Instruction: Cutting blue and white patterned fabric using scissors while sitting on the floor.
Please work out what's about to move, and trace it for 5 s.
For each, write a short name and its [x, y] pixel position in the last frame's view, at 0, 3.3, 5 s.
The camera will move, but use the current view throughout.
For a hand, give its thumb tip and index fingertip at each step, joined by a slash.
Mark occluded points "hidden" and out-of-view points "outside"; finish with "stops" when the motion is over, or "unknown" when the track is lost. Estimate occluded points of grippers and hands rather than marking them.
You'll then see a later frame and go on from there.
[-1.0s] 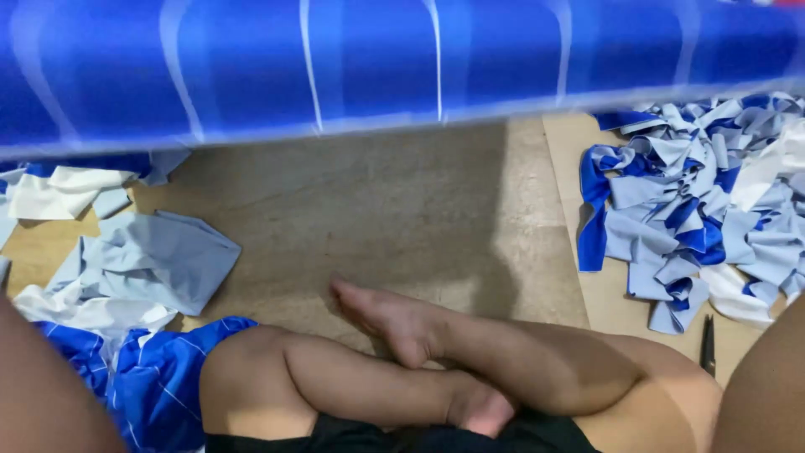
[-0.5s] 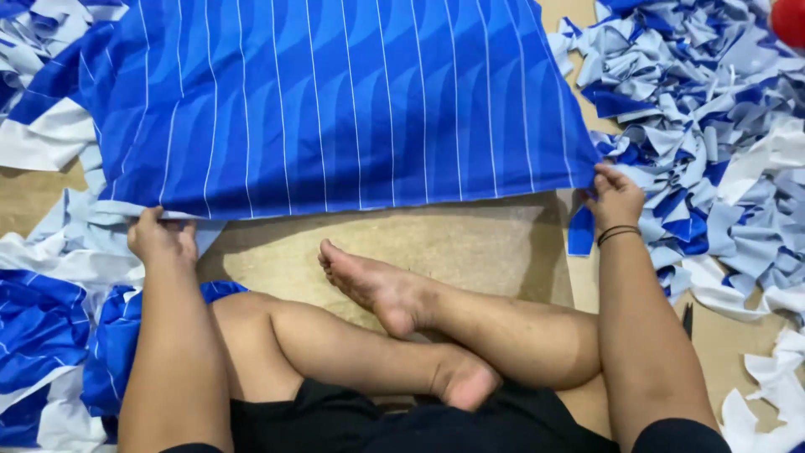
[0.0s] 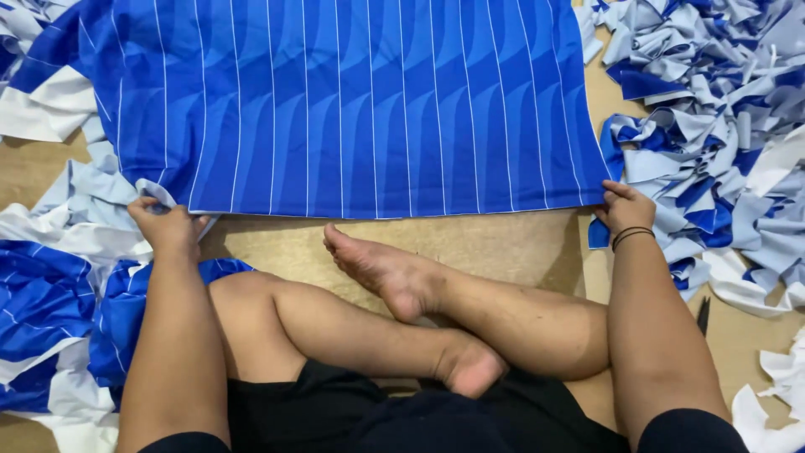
large blue striped fabric with pale reverse: [346, 107] [376, 108] [352, 153]
left hand: [188, 207]/[154, 196] [65, 187]/[63, 178] unknown
right hand: [605, 190]/[602, 180] [339, 245]/[334, 266] [626, 151]/[614, 117]

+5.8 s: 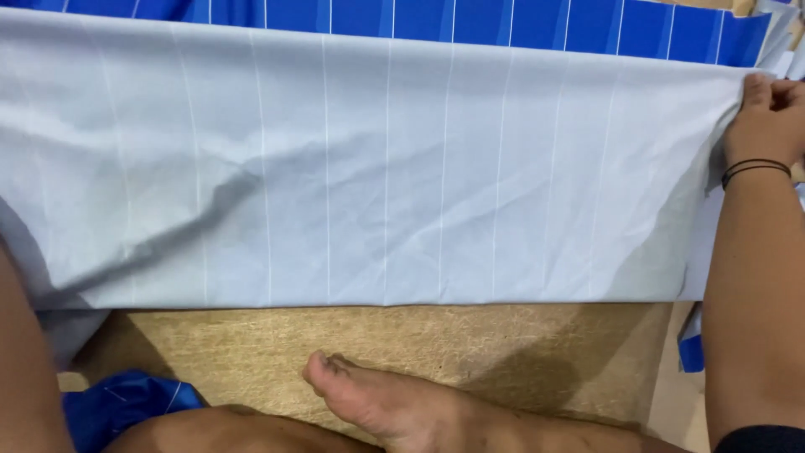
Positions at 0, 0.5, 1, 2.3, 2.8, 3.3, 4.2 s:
large blue striped fabric with pale reverse: [365, 164] [356, 176] [360, 176] [362, 178] [353, 197] [365, 184] [389, 187]
right hand: [758, 87]/[764, 92] [754, 97]/[752, 102] [699, 97]/[716, 84] [611, 84]/[619, 74] [678, 94]/[701, 92] [697, 97]/[712, 101] [722, 96]/[733, 88]

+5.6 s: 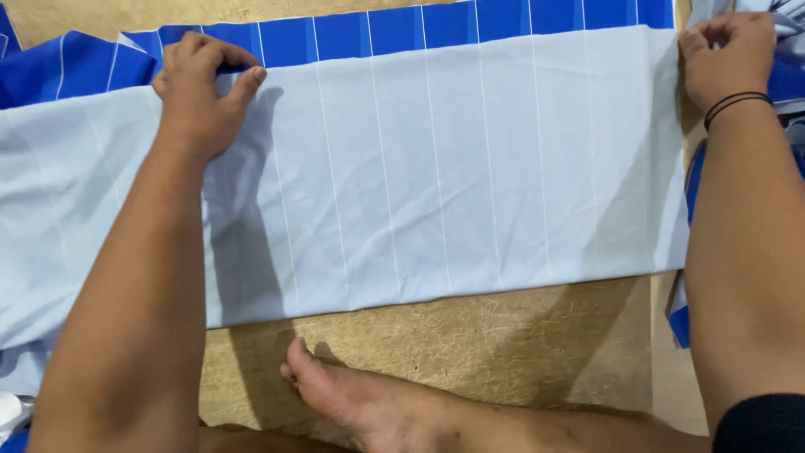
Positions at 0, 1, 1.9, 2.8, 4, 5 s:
large blue striped fabric with pale reverse: [340, 176] [367, 170] stops
scissors with white handles: hidden hidden outside outside [792, 382] [600, 307]
left hand: [246, 71]/[241, 65] [334, 149]/[286, 60] [506, 267]/[459, 212] [507, 235]/[474, 190] [530, 292]/[510, 243] [574, 289]/[564, 230]
right hand: [694, 41]/[701, 47] [597, 85]/[693, 20] outside/[802, 424] [728, 445]/[757, 442] [769, 409]/[745, 390] [578, 326]/[592, 350]

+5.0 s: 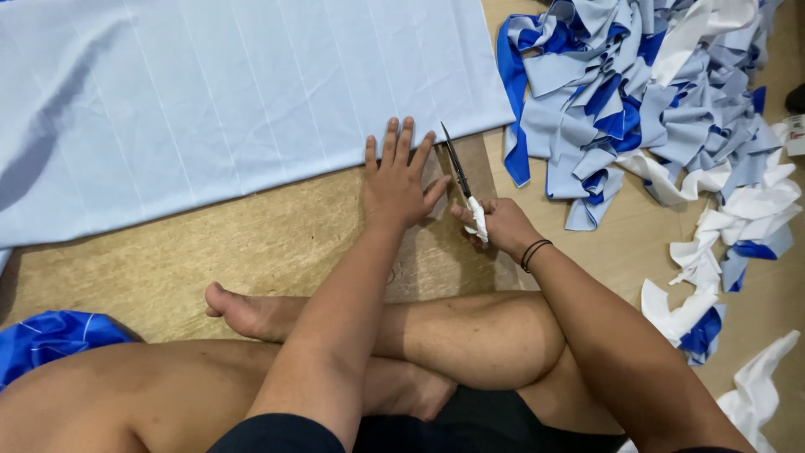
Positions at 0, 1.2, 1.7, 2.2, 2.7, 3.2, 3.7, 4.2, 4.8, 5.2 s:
scissors with white handles: [467, 191] [467, 184] [463, 167] [460, 154] [453, 127] [448, 104] [444, 63] [437, 59] [425, 20] outside
right hand: [453, 210]/[469, 232] [452, 207]/[468, 224] [446, 188]/[463, 208] [443, 177]/[461, 193] [439, 151]/[450, 166] [433, 124]/[445, 148] [427, 89]/[447, 119] [423, 79]/[443, 98] [408, 34]/[429, 63] [401, 20]/[435, 53]

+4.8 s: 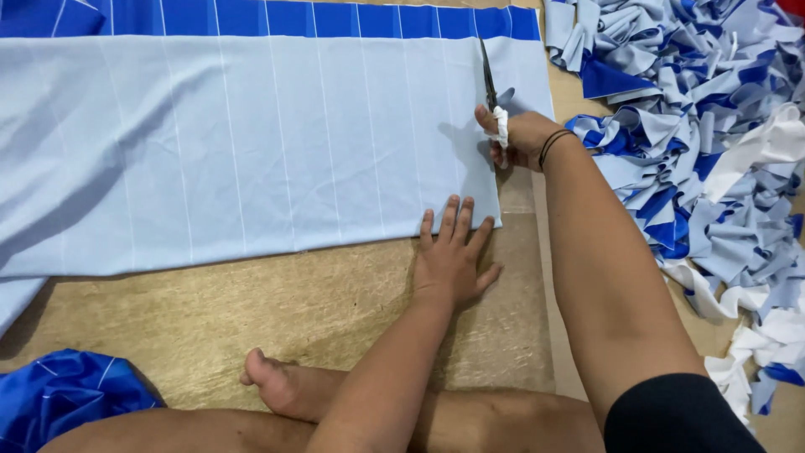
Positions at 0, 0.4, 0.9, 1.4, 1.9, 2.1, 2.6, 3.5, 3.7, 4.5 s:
large blue striped fabric with pale reverse: [245, 138] [245, 138] [245, 138] [245, 138] [245, 138] [245, 138] [215, 165] [30, 113] stops
scissors with white handles: [493, 101] [492, 77] [487, 69] [487, 42] [505, 156] [552, 308] [565, 271] [537, 261] [528, 250] [530, 249]
narrow folded blue fabric strip: hidden hidden hidden [513, 56] [513, 56] [513, 56] [513, 56] [513, 56] [513, 56] [484, 86]
left hand: [498, 265]/[487, 216] [499, 262]/[487, 213] [500, 258]/[490, 210] [500, 257]/[489, 209] [497, 255]/[487, 209] [494, 251]/[488, 208] [473, 224]/[477, 214] [78, 182]/[4, 208] [422, 109]/[415, 91] [487, 132]/[486, 132]
right hand: [475, 112]/[489, 140] [469, 97]/[495, 131] [464, 81]/[492, 108] [463, 58]/[485, 88] [491, 191]/[503, 208] [541, 354]/[540, 343] [538, 303]/[543, 312] [541, 289]/[543, 294] [537, 285]/[533, 294] [542, 286]/[540, 286]

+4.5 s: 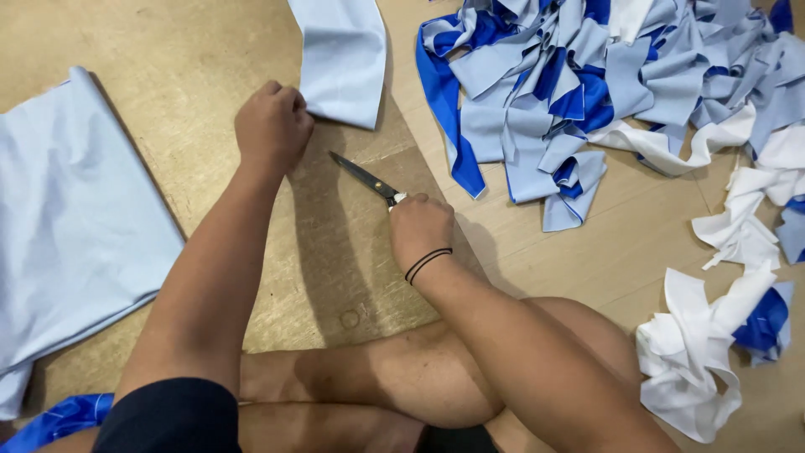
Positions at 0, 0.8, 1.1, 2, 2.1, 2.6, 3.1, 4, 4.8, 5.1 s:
scissors with white handles: [384, 190] [411, 198] stops
narrow folded blue fabric strip: [342, 60] [323, 187] [339, 259] [264, 71] [278, 105] [300, 150] [298, 155] [304, 165] [308, 164] [311, 162]
left hand: [299, 109]/[299, 110] [224, 302]/[220, 289] [31, 436]/[23, 441] [167, 211]/[112, 188] [243, 213]/[193, 189] [289, 240]/[257, 229] [283, 270]/[261, 255] [232, 143]/[222, 134] [218, 122]/[211, 111] [218, 110]/[207, 96]
right hand: [406, 218]/[411, 218] [369, 275]/[352, 267] [321, 387]/[308, 366] [265, 166]/[277, 146] [310, 185]/[325, 154] [335, 233]/[355, 207] [343, 238]/[357, 222] [344, 218]/[356, 223] [349, 212]/[356, 220] [349, 211]/[356, 220]

